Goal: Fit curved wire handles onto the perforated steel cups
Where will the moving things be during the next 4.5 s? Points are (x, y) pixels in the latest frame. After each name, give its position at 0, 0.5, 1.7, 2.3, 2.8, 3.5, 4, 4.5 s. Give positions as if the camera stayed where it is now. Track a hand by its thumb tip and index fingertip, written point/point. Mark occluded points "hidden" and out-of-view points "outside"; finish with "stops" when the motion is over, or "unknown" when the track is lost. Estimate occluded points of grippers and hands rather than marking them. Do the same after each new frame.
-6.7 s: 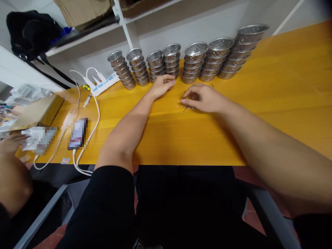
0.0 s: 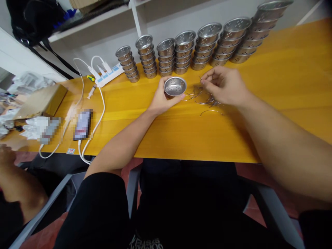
perforated steel cup: (175, 87) (175, 89) (177, 92) (179, 94) (174, 91) (176, 93) (174, 89) (174, 90)
curved wire handle: (201, 82) (201, 77) (185, 84) (183, 87) (180, 91) (178, 94) (176, 89) (174, 90)
left hand: (186, 95)/(175, 76) (183, 97)/(173, 79) (183, 101)/(179, 83) (188, 106)/(180, 84) (185, 98)/(179, 85) (184, 103)/(179, 85) (183, 99)/(175, 81) (184, 99)/(176, 81)
right hand: (196, 83)/(199, 82) (195, 78)/(199, 80) (177, 84)/(182, 86) (178, 87)/(181, 87) (177, 95)/(180, 93) (174, 99)/(183, 95) (179, 90)/(181, 91) (177, 99)/(173, 95)

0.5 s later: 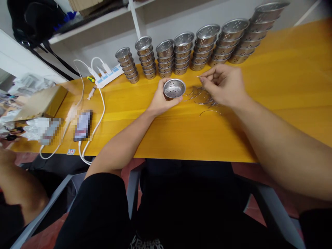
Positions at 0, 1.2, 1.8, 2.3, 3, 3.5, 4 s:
curved wire handle: (200, 77) (184, 84) (183, 88) (179, 92) (177, 95) (175, 90) (173, 91)
left hand: (182, 98)/(172, 79) (182, 102)/(178, 84) (187, 106)/(179, 85) (184, 99)/(178, 86) (184, 104)/(179, 86) (183, 99)/(174, 82) (183, 100)/(175, 81)
right hand: (194, 79)/(197, 80) (176, 85)/(181, 86) (177, 87)/(180, 88) (176, 95)/(179, 93) (173, 99)/(182, 96) (178, 91)/(180, 92) (176, 100)/(172, 96)

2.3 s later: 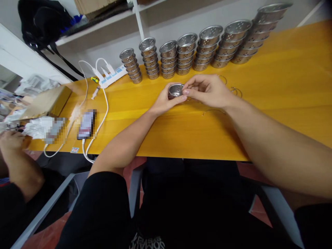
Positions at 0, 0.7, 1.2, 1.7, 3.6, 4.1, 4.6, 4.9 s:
perforated steel cup: (176, 91) (178, 93) (176, 90) (176, 90) (154, 89) stops
perforated steel cup: (127, 55) (127, 55) (127, 55) (127, 55) hidden hidden hidden (123, 47)
right hand: (179, 94)/(182, 93) (176, 98)/(185, 95) (181, 90)/(183, 91) (179, 99)/(175, 95) (182, 91)/(179, 91) (180, 90)/(179, 92) (182, 90)/(179, 92) (184, 87)/(181, 90)

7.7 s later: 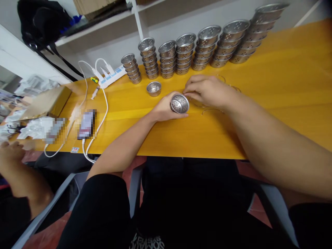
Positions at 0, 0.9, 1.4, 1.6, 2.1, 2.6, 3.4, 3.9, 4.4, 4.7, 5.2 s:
perforated steel cup: (179, 104) (175, 92) (178, 94) (178, 95) (175, 94) (175, 94) (172, 90) (171, 89) (147, 78) (152, 82) (151, 84)
curved wire handle: (184, 94) (184, 85) (183, 87) (182, 89) (179, 95) (178, 96) (177, 90) (175, 87) hidden hidden hidden
left hand: (186, 116)/(183, 98) (186, 101)/(174, 85) (189, 104)/(176, 86) (190, 102)/(178, 88) (186, 105)/(178, 87) (184, 103)/(178, 86) (182, 99)/(171, 76) (177, 96)/(169, 75) (156, 80)/(143, 72) (160, 86)/(148, 76) (157, 87)/(144, 75)
right hand: (182, 94)/(180, 97) (177, 85)/(182, 87) (175, 89)/(179, 88) (173, 88)/(177, 88) (176, 97)/(183, 95) (175, 99)/(183, 95) (180, 91)/(177, 92) (181, 93)/(173, 88) (180, 86)/(179, 80) (180, 88)/(178, 82) (180, 90)/(178, 84)

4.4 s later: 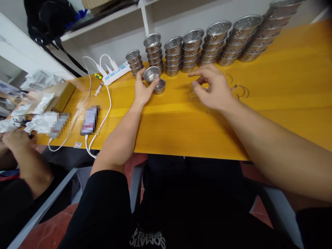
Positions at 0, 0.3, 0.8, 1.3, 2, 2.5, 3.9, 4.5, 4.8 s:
perforated steel cup: (151, 75) (156, 79) stops
perforated steel cup: (133, 55) (133, 55) (133, 55) (133, 55) (133, 55) (126, 35) (176, 91) (179, 90) (181, 91)
curved wire handle: hidden hidden hidden hidden hidden hidden (211, 85) (190, 83) (189, 84)
left hand: (160, 78)/(148, 69) (164, 84)/(153, 73) (161, 84)/(148, 72) (136, 62)/(117, 57) (138, 60)/(129, 54) (134, 50)/(122, 34) (186, 103)/(177, 83) (188, 101)/(179, 82) (189, 104)/(182, 81)
right hand: (186, 84)/(184, 77) (185, 86)/(184, 80) (185, 88)/(184, 82) (185, 87)/(183, 82) (184, 87)/(183, 89) (195, 79)/(191, 79) (210, 85)/(209, 86) (185, 81)/(188, 84) (178, 81)/(184, 86)

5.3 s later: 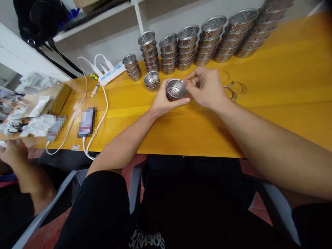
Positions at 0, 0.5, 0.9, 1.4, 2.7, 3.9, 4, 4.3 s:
perforated steel cup: (176, 89) (173, 87) (175, 89) (175, 89) (172, 86) (178, 78) (178, 79) (177, 81)
curved wire handle: (184, 83) (178, 86) (178, 90) (177, 91) (173, 89) hidden hidden hidden
left hand: (187, 102)/(177, 81) (181, 96)/(177, 82) (183, 100)/(179, 81) (182, 100)/(178, 80) (181, 94)/(177, 75) (177, 88)/(173, 78) (177, 88)/(173, 79) (173, 82)/(170, 75)
right hand: (174, 81)/(181, 85) (174, 87)/(177, 88) (173, 89)/(183, 88) (173, 96)/(183, 91) (172, 99)/(175, 93) (177, 85)/(176, 85) stops

